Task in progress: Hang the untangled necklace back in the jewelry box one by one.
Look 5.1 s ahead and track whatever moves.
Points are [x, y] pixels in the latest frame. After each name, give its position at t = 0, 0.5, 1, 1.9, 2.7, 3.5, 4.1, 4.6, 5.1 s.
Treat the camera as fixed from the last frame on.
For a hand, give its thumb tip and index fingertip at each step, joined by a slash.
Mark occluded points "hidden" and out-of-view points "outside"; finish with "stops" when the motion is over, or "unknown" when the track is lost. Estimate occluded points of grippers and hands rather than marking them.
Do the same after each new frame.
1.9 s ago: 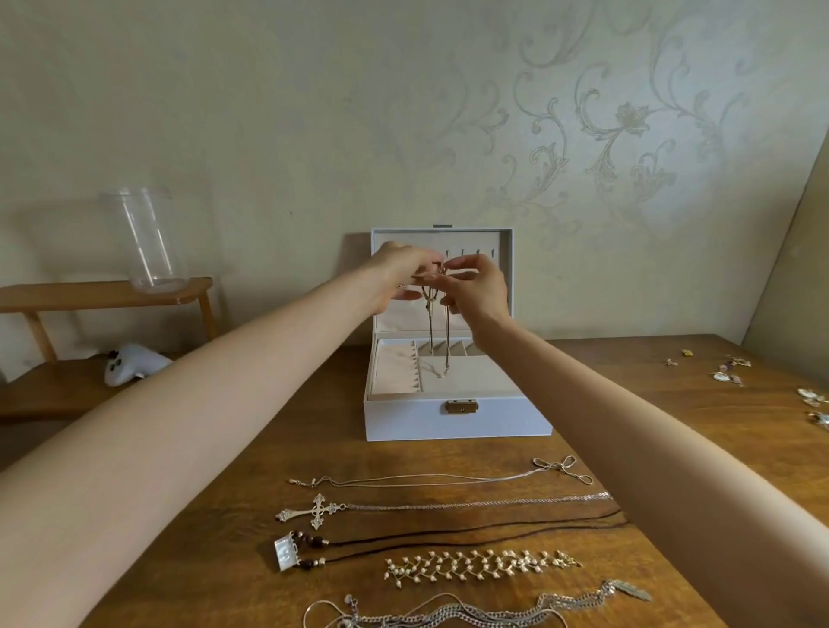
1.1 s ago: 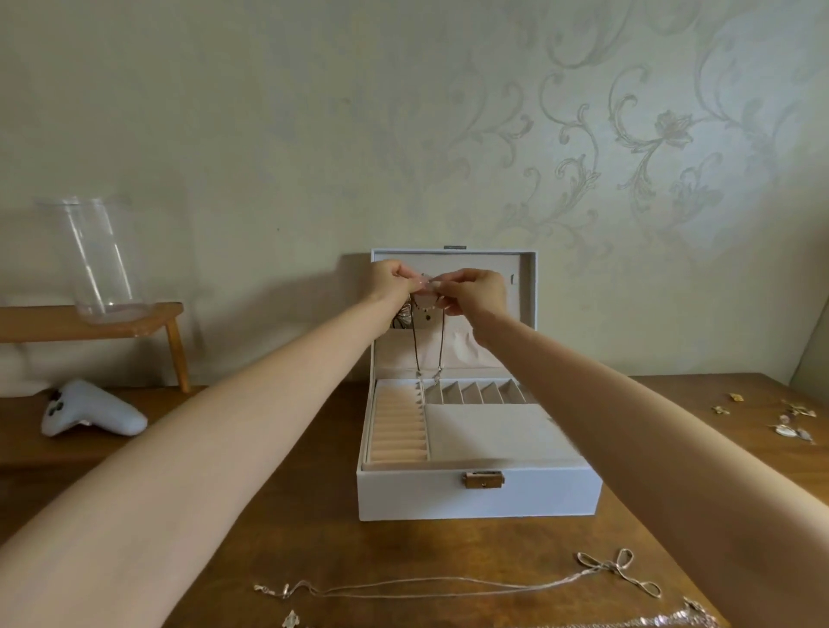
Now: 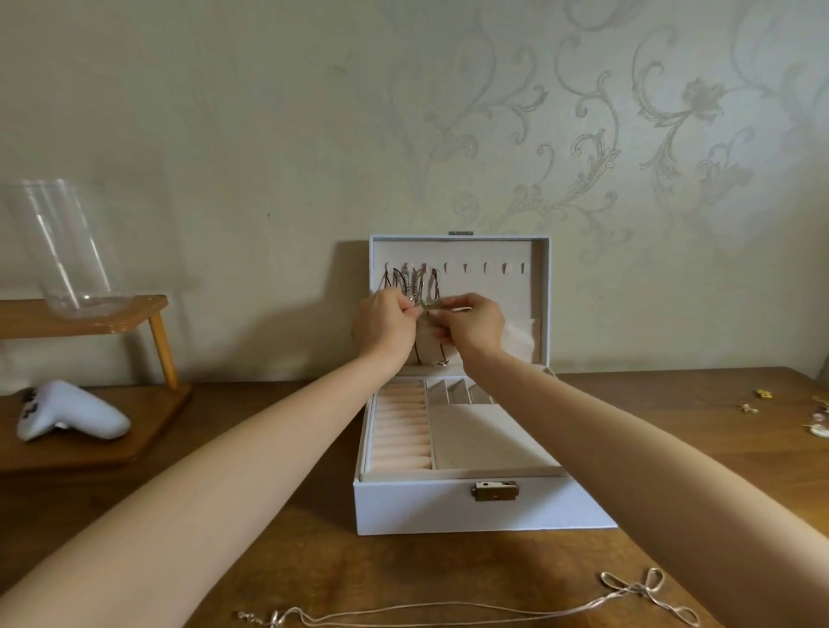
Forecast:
thin silver necklace with bow pendant: [466, 612] [466, 612] [466, 612] [466, 612] [466, 612] [466, 612] [466, 612] [504, 610] [499, 592]
left hand: [418, 303]/[412, 311] [414, 322]/[416, 337] [401, 323]/[406, 319] [422, 346]/[446, 309] [428, 341]/[438, 302] [428, 373]/[434, 354] [427, 488]/[431, 464] [495, 517]/[501, 513] [532, 498]/[541, 508]
right hand: [435, 315]/[442, 309] [436, 320]/[436, 324] [432, 349]/[434, 344] [456, 349]/[452, 344] [478, 312]/[472, 301] [485, 358]/[456, 344] [570, 566]/[567, 552] [623, 596]/[643, 593] [566, 496]/[549, 483]

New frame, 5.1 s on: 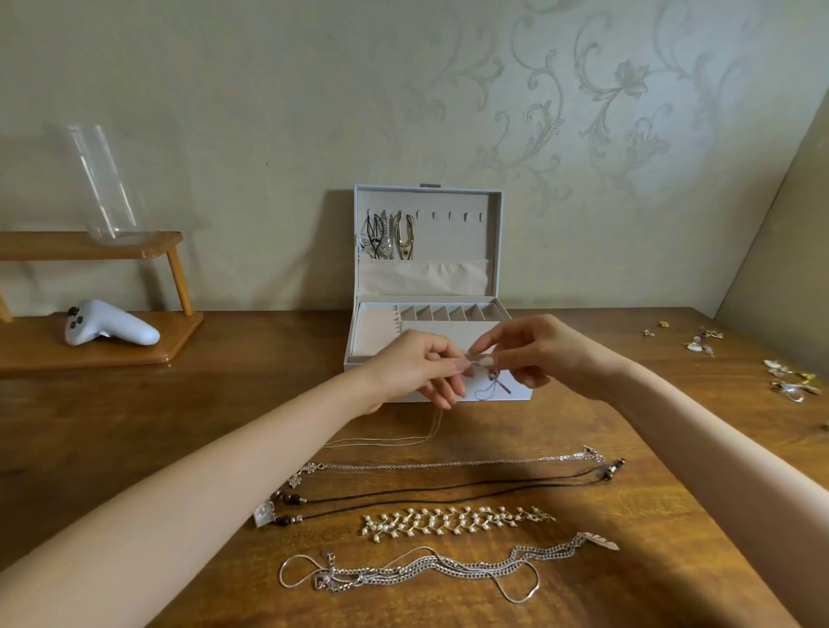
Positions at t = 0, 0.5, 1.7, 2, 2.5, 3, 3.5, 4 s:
thin silver necklace with bow pendant: [438, 414] [427, 389] [400, 340] [404, 325] [415, 309] [416, 304] [415, 304] [421, 301]
left hand: [464, 365]/[470, 372] [451, 332]/[456, 342] [416, 293]/[421, 304] [425, 285]/[429, 294] [431, 276]/[438, 285] [426, 278]/[433, 287] [425, 280]/[430, 290] [430, 302]/[433, 306]
right hand: [486, 363]/[477, 357] [466, 365]/[450, 348] [469, 299]/[467, 282] [457, 241]/[458, 235] [452, 237]/[440, 217] [434, 218]/[420, 206] [430, 212]/[417, 201] [412, 273]/[419, 287]

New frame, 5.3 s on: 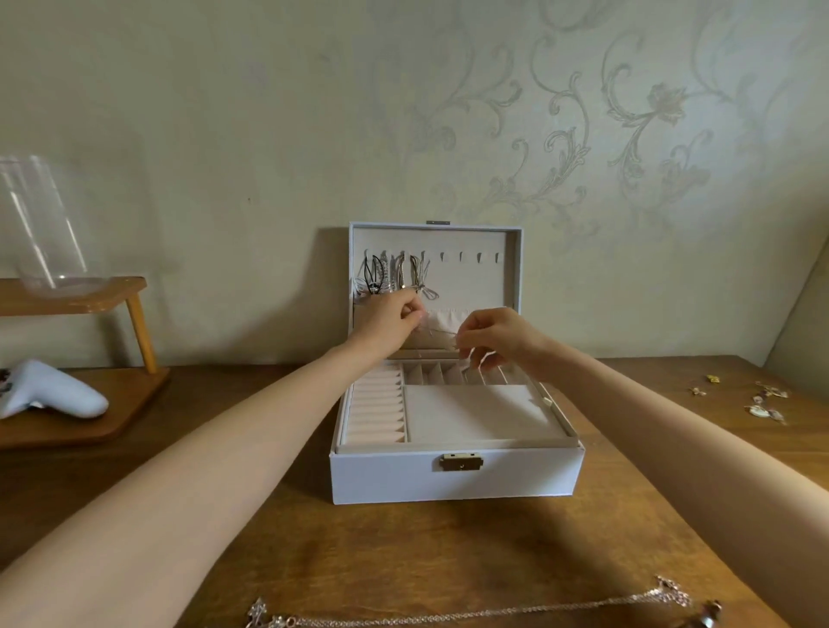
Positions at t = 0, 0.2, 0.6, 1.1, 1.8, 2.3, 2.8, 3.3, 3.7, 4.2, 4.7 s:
thin silver necklace with bow pendant: [434, 311] [439, 293] [440, 300] [441, 289] [428, 293] stops
silver chain with cross pendant: [466, 615] [466, 615] [466, 615] [466, 615] [466, 615] [466, 615] [446, 580] [451, 524] [444, 478] [423, 482] [446, 460]
left hand: [422, 313]/[423, 320] [419, 309]/[425, 314] [420, 303]/[420, 306] [430, 276]/[433, 281] [435, 327]/[438, 320] [442, 452]/[442, 437] [448, 504]/[443, 505] [472, 543]/[466, 541] [467, 489]/[471, 519] [445, 483]/[445, 497] [459, 475]/[451, 489]
right hand: [459, 346]/[461, 347] [464, 303]/[467, 302] [480, 298]/[476, 294] [474, 311]/[472, 309] [480, 317]/[472, 307] [494, 488]/[489, 483] [473, 585]/[474, 572] [481, 532]/[488, 525] [477, 467]/[468, 456] [429, 544]/[431, 493] [477, 479]/[480, 491]

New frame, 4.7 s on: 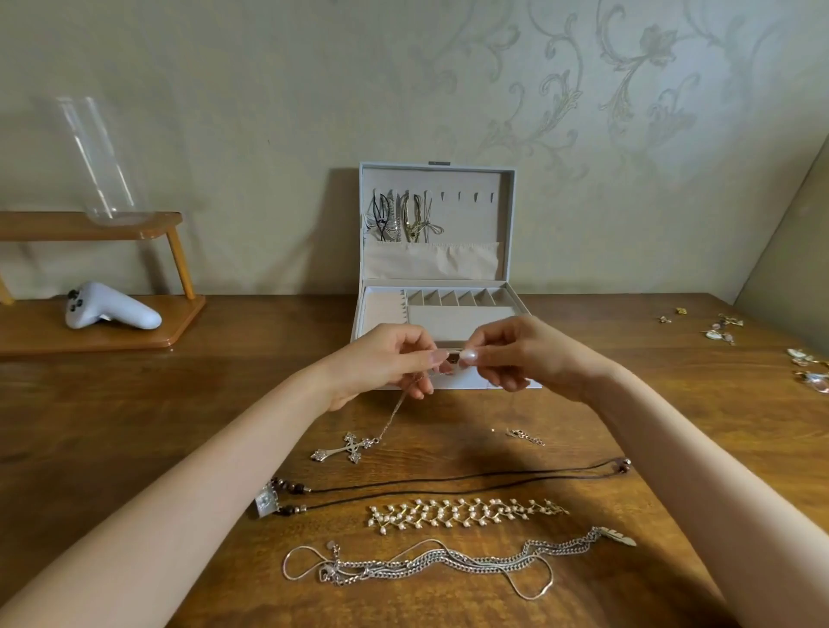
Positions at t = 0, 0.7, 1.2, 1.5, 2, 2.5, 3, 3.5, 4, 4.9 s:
silver chain with cross pendant: [440, 360] [442, 319] [424, 323] [427, 342] [439, 311] [454, 249] [450, 247] [446, 230] stops
left hand: [448, 356]/[442, 366] [449, 321]/[442, 339] [419, 303]/[419, 309] [409, 302]/[413, 304] [426, 255]/[426, 256] [442, 212]/[436, 211] [450, 217]/[450, 214] [440, 209]/[435, 217] [437, 194]/[431, 194] [426, 219]/[428, 244]
right hand: [462, 358]/[464, 370] [454, 308]/[438, 338] [453, 358]/[449, 383] [450, 382]/[453, 407] [451, 328]/[450, 345] [463, 287]/[459, 298] [439, 217]/[445, 221] [447, 212]/[447, 215] [456, 200]/[448, 203] [448, 247]/[454, 247]

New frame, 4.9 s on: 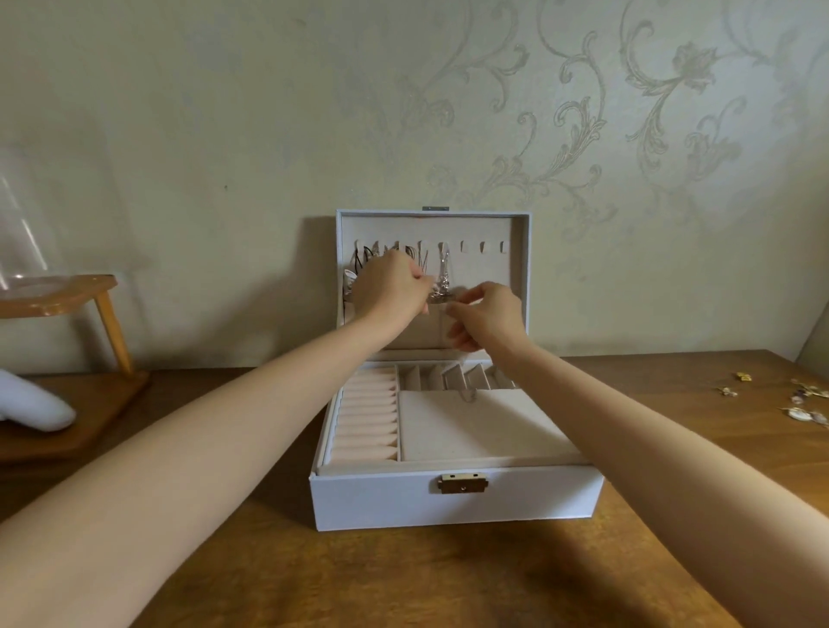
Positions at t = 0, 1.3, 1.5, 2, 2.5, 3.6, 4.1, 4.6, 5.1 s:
dark cord necklace with square pendant: outside outside outside outside outside outside outside outside [453, 579]
left hand: [421, 275]/[424, 307] [427, 339]/[453, 315] [431, 341]/[451, 308] [432, 331]/[446, 301] [432, 330]/[437, 300] [429, 442]/[441, 421] outside/[471, 606] outside/[478, 608] [458, 611]/[451, 615]
right hand: [450, 308]/[458, 309] [461, 348]/[459, 351] [471, 349]/[470, 352] [491, 278]/[481, 278] [473, 271]/[467, 266] [468, 414]/[460, 413] outside outside [488, 528]/[478, 527]

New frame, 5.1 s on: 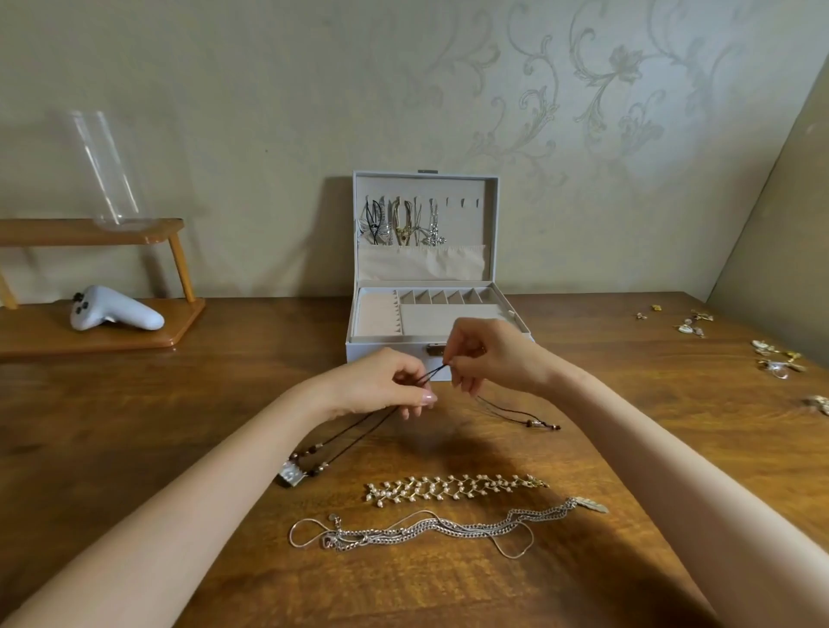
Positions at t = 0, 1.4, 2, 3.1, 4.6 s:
dark cord necklace with square pendant: [434, 373] [426, 351] [426, 353] [435, 346] [430, 326]
left hand: [437, 397]/[433, 404] [422, 359]/[421, 359] [434, 365]/[441, 364] [429, 376]/[431, 371] [422, 323]/[430, 335]
right hand: [456, 365]/[450, 362] [420, 359]/[422, 353] [424, 338]/[428, 343] [441, 331]/[443, 335] [444, 326]/[441, 329]

